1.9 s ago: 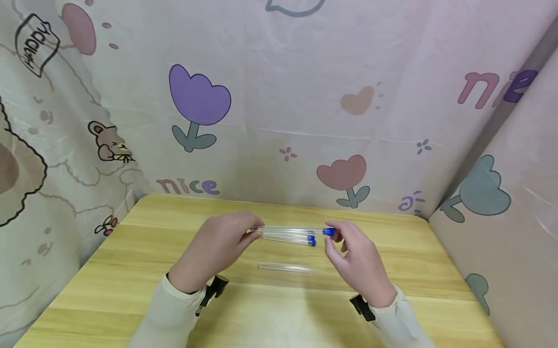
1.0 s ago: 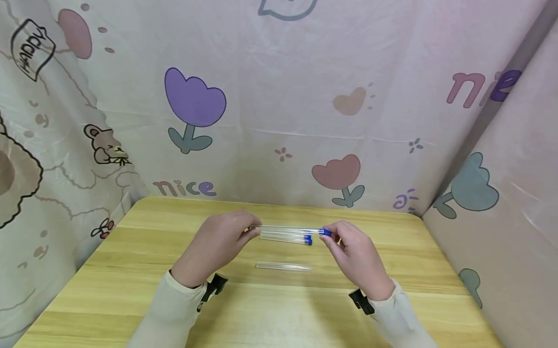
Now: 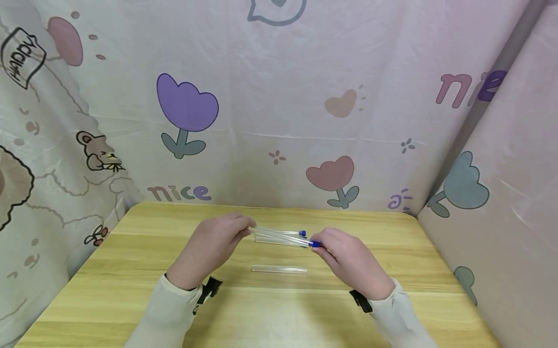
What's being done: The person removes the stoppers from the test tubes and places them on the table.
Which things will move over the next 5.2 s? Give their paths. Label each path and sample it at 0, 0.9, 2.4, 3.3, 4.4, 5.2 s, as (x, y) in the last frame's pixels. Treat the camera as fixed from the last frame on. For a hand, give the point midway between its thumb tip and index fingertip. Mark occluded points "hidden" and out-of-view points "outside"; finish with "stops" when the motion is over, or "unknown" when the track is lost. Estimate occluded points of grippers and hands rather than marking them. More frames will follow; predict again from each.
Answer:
clear glass test tube: (283, 237) (285, 233) (283, 245) (281, 260) (279, 262) (277, 263)
blue stopper: (316, 245) (320, 236) (336, 228) (331, 235) (348, 248) (346, 256)
left hand: (245, 233) (247, 237) (256, 250) (251, 262) (250, 268) (253, 231)
right hand: (306, 251) (311, 242) (328, 231) (324, 241) (342, 254) (329, 223)

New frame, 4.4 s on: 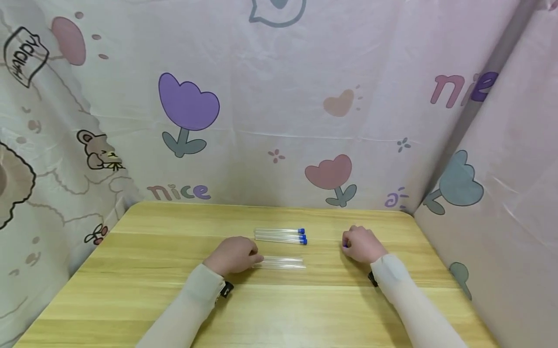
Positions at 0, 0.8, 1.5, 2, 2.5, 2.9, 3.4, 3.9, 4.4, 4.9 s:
clear glass test tube: (278, 241) (278, 241) (278, 241) (278, 241) (279, 241) (280, 244) (282, 238) (287, 223) (290, 226) (284, 225)
blue stopper: (303, 243) (303, 243) (303, 243) (303, 243) (304, 241) (304, 241) (307, 233) (318, 219) (322, 223) (316, 223)
left hand: (251, 265) (253, 228) (251, 230) (254, 242) (253, 244) (254, 247) (255, 243) (252, 230) stops
right hand: (341, 251) (328, 219) (317, 236) (317, 238) (314, 237) (313, 238) (312, 238) (314, 226) (314, 227) (309, 228)

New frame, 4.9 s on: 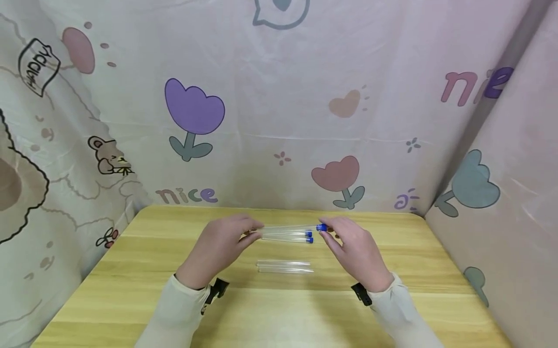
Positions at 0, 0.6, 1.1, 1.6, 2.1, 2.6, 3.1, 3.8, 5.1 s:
blue stopper: (323, 227) (322, 225) (324, 227) (323, 229) (323, 228) (322, 228) (322, 229) (319, 238) (320, 240)
right hand: (315, 231) (315, 228) (317, 230) (316, 232) (315, 232) (316, 234) (314, 234) (311, 243) (310, 245)

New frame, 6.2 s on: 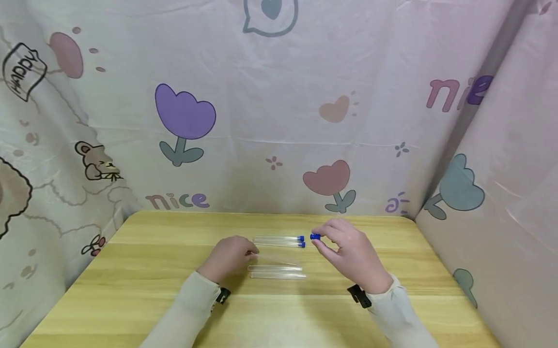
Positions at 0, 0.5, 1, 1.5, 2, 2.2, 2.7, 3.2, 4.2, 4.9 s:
blue stopper: (316, 236) (315, 236) (315, 236) (316, 234) (322, 235) (335, 235) (351, 257) (347, 267) (346, 270) hidden
left hand: (251, 259) (250, 268) (250, 271) (254, 273) (257, 274) (258, 272) (257, 270) (256, 274) (252, 247) (254, 259)
right hand: (308, 241) (308, 241) (306, 241) (308, 236) (315, 238) (328, 238) (346, 263) (342, 274) (323, 249) (316, 255)

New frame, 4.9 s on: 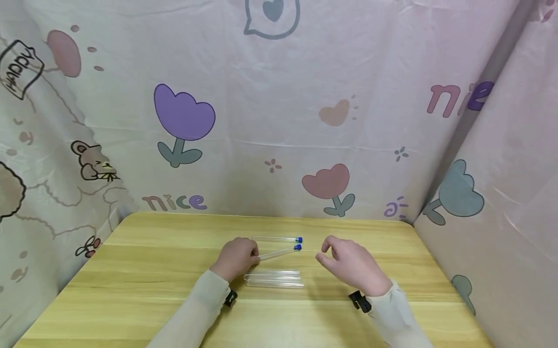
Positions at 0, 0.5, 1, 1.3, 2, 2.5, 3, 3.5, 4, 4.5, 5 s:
clear glass test tube: (275, 254) (281, 235) (287, 236) (284, 239) (283, 240) stops
blue stopper: (298, 247) (310, 229) (321, 236) (317, 239) stops
left hand: (251, 263) (250, 248) (254, 239) (253, 245) (251, 245) (252, 248) stops
right hand: (314, 259) (308, 238) (311, 240) (307, 245) stops

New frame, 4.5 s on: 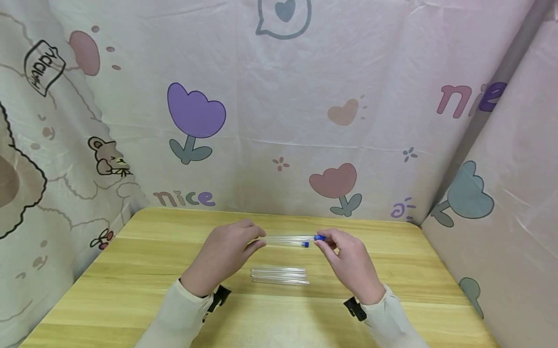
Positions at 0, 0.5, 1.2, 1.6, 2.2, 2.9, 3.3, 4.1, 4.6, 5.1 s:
clear glass test tube: (289, 238) (289, 239) (283, 241) (284, 241) (287, 240) (282, 253) (282, 261) stops
blue stopper: (320, 238) (321, 239) (314, 250) (314, 249) (320, 242) (325, 242) (327, 241) (327, 240) (331, 237) (350, 242)
left hand: (259, 244) (257, 245) (253, 238) (252, 240) (255, 244) (255, 257) (256, 260) (259, 263) (266, 254) (263, 252)
right hand: (311, 243) (311, 245) (306, 257) (306, 255) (311, 248) (316, 249) (317, 247) (318, 244) (324, 243) (343, 248)

